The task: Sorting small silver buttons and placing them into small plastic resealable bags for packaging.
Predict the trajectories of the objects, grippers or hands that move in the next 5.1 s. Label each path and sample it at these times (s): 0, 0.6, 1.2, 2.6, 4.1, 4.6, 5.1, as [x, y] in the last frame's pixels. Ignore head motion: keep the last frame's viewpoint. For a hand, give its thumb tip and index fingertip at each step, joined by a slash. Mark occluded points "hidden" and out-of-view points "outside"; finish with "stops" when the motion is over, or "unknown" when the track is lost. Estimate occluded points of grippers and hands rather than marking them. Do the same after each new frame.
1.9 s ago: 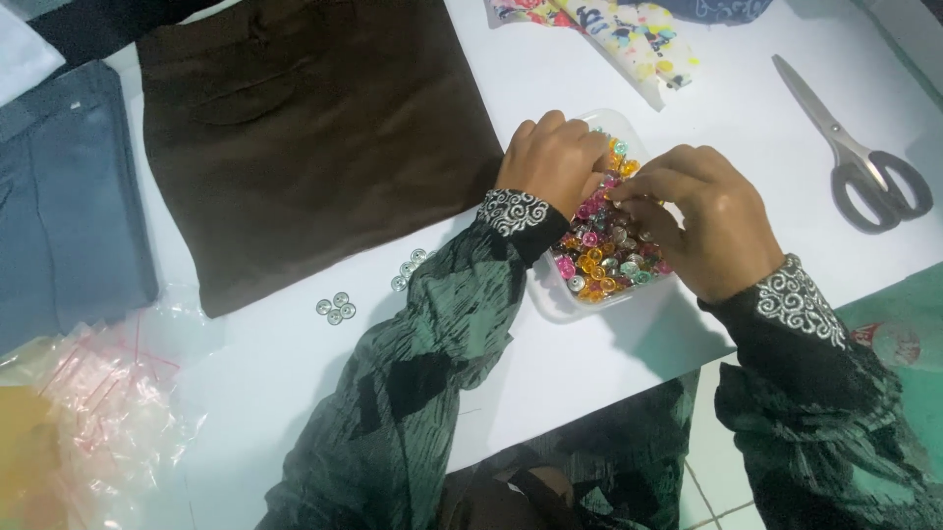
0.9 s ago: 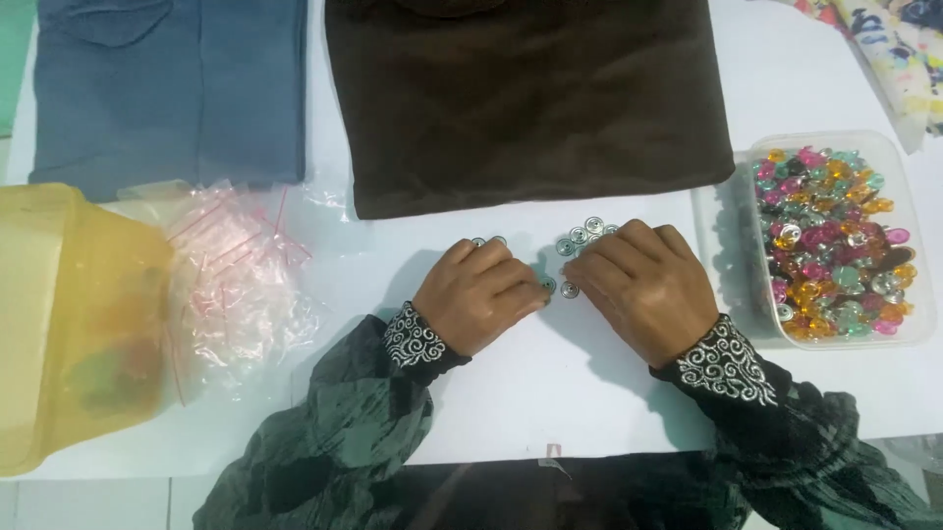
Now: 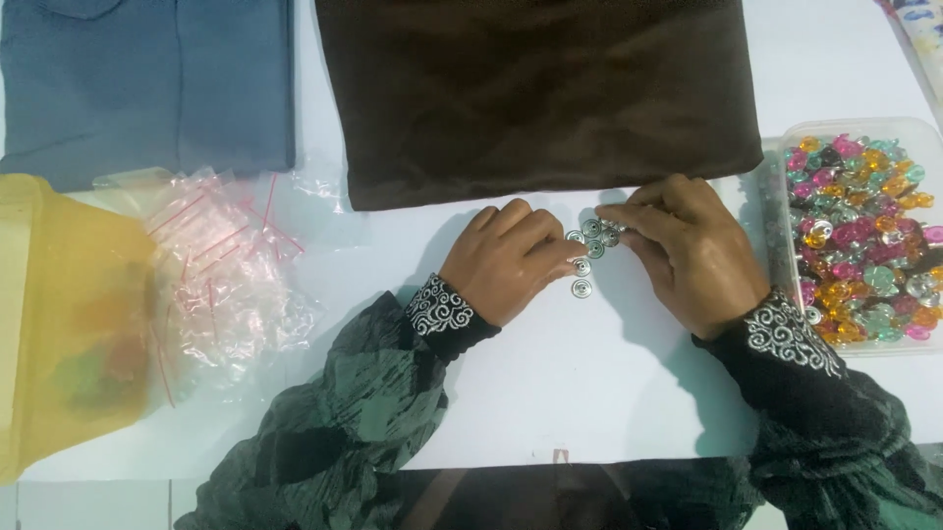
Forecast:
small silver button: [582, 289] [584, 272] hidden hidden hidden hidden [589, 263]
left hand: [573, 267]/[573, 250] [591, 300]/[597, 284] [574, 282]/[563, 288] [693, 252]/[706, 238] [514, 226]/[520, 207] [522, 249]/[522, 231] [522, 265]/[515, 251]
right hand: [628, 230]/[605, 208] [599, 236]/[587, 212] [581, 252]/[580, 228] [850, 231]/[842, 213] [584, 276]/[580, 260] [559, 261]/[559, 252] [567, 266]/[573, 209]

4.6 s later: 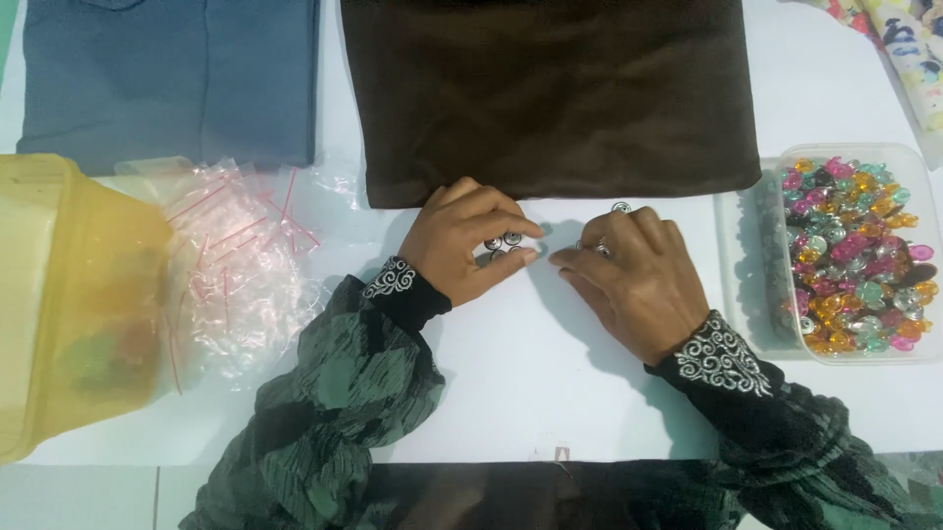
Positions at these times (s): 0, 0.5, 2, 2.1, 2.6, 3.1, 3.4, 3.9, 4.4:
dark-rimmed silver button: hidden hidden hidden hidden [630, 336] [630, 336] [634, 339] [643, 344] [661, 352]
left hand: [534, 253]/[535, 237] [532, 269]/[526, 256] [481, 175]/[496, 174] [479, 180]/[492, 180] [533, 233]/[539, 226] [558, 253]/[565, 252] stops
right hand: [568, 267]/[568, 259] [576, 272]/[584, 217] [504, 317]/[496, 305] [524, 336]/[517, 316] [695, 344]/[683, 323] [671, 357]/[651, 336] [627, 375]/[618, 362] [661, 349]/[648, 347] [645, 362]/[636, 342]

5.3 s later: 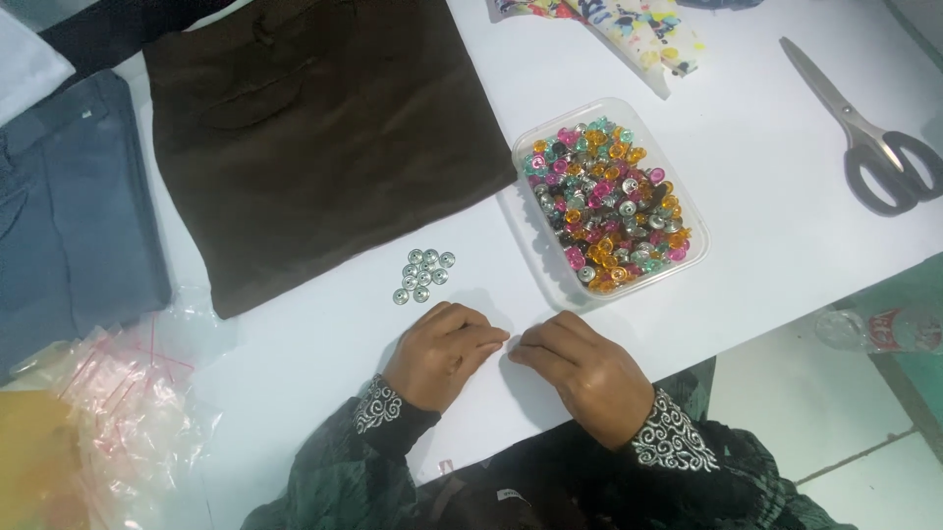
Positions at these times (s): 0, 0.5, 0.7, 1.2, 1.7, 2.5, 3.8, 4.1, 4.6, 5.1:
small clear resealable bag: hidden hidden hidden hidden hidden [129, 350] [279, 292] [283, 300] [279, 311] [271, 307]
left hand: [496, 342]/[503, 334] [613, 260]/[631, 246] [616, 252]/[618, 244] [537, 245]/[549, 226] [261, 400]/[246, 373] [112, 349]/[99, 339] [268, 299]/[282, 290] [300, 300]/[286, 302] [304, 305]/[275, 318] [303, 317]/[269, 308]
right hand: [529, 358]/[513, 347] [652, 223]/[642, 194] [637, 215]/[624, 191] [619, 185]/[608, 178] [387, 344]/[368, 344] [228, 342]/[228, 336] [301, 308]/[302, 287] [303, 308]/[273, 286] [292, 321]/[271, 311] [284, 335]/[277, 323]

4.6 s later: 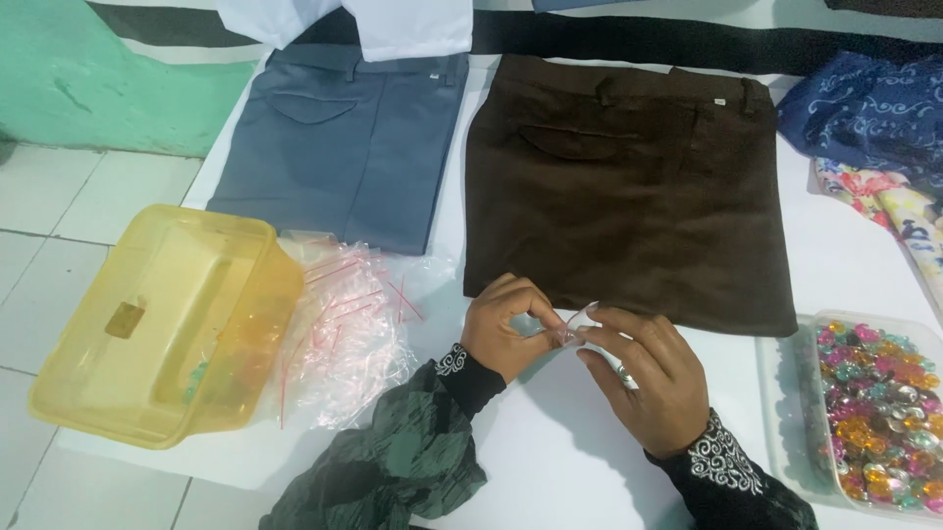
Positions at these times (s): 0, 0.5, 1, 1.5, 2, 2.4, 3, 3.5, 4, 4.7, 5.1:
small clear resealable bag: [570, 330] [573, 325] [558, 337] [563, 319] [555, 344] [555, 350] [550, 348] [554, 342] [557, 347] [560, 350] [568, 355]
small silver button: [672, 373] [672, 373] [672, 373] [672, 373] [672, 373] [672, 373] [672, 373] [672, 373] [665, 380] [669, 385] [587, 359]
left hand: [579, 334]/[556, 332] [587, 348]/[563, 322] [585, 355]/[573, 313] [578, 336]/[565, 286] [567, 343]/[578, 314] [570, 345]/[572, 337] [577, 371]/[574, 335] [594, 354]/[578, 346] [595, 359]/[579, 350] [597, 360]/[580, 353] [593, 378]/[571, 359]
right hand: [582, 347]/[586, 333] [577, 357]/[581, 344] [567, 369]/[573, 338] [598, 347]/[593, 338] [559, 379]/[552, 359] [556, 370]/[554, 359] [567, 368]/[556, 363] [693, 376]/[683, 350] [677, 382]/[669, 378] [681, 381]/[673, 379] [598, 362]/[601, 351]

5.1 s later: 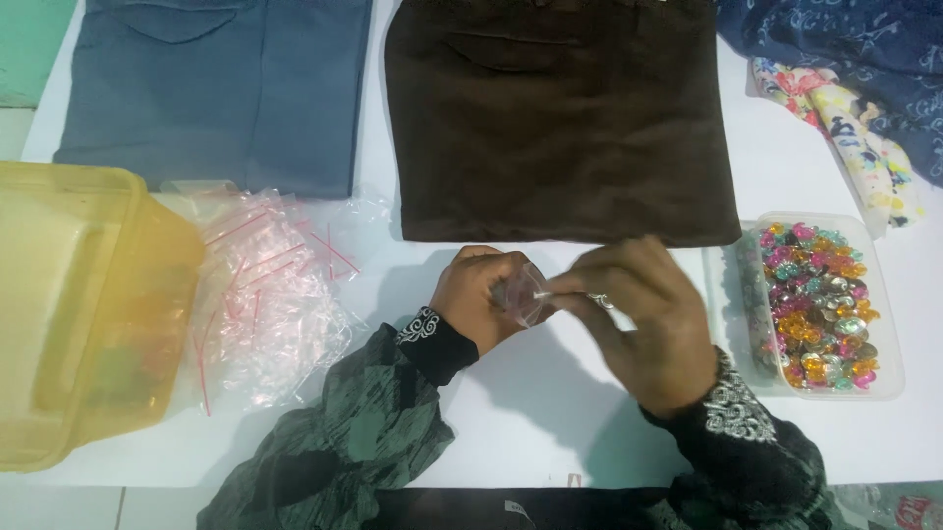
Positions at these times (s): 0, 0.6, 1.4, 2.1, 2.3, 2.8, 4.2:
small silver button: [617, 272] [617, 272] [617, 272] [611, 272] [609, 272] [611, 275] [535, 288]
left hand: [547, 313]/[523, 296] [550, 316]/[541, 289] [569, 315]/[540, 296] [563, 308]/[539, 294] [562, 310]/[539, 294] [561, 311]/[540, 295] [561, 317]/[541, 295]
right hand: [553, 297]/[556, 284] [525, 322]/[520, 306] [632, 317]/[622, 306] [612, 265]/[603, 256] [622, 272]/[611, 265] [620, 273]/[615, 267] [556, 296]/[545, 280]

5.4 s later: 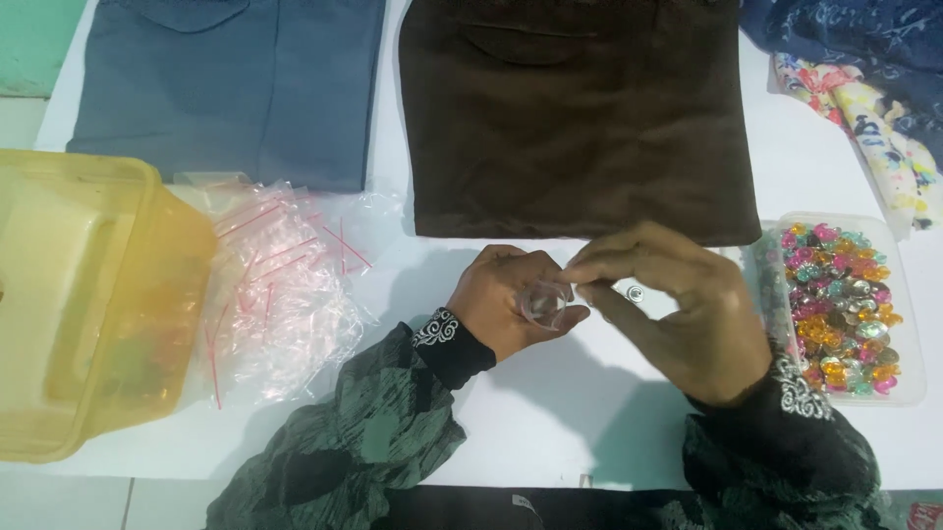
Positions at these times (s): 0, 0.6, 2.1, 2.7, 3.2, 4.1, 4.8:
small silver button: [611, 311] [611, 311] [611, 311] hidden hidden [598, 312] [581, 293]
right hand: [578, 282]/[572, 275] [612, 278]/[605, 275] [599, 284]/[592, 283] [590, 302]/[585, 297] [588, 300]/[584, 300] [609, 314]/[602, 311] [593, 296]/[582, 295]

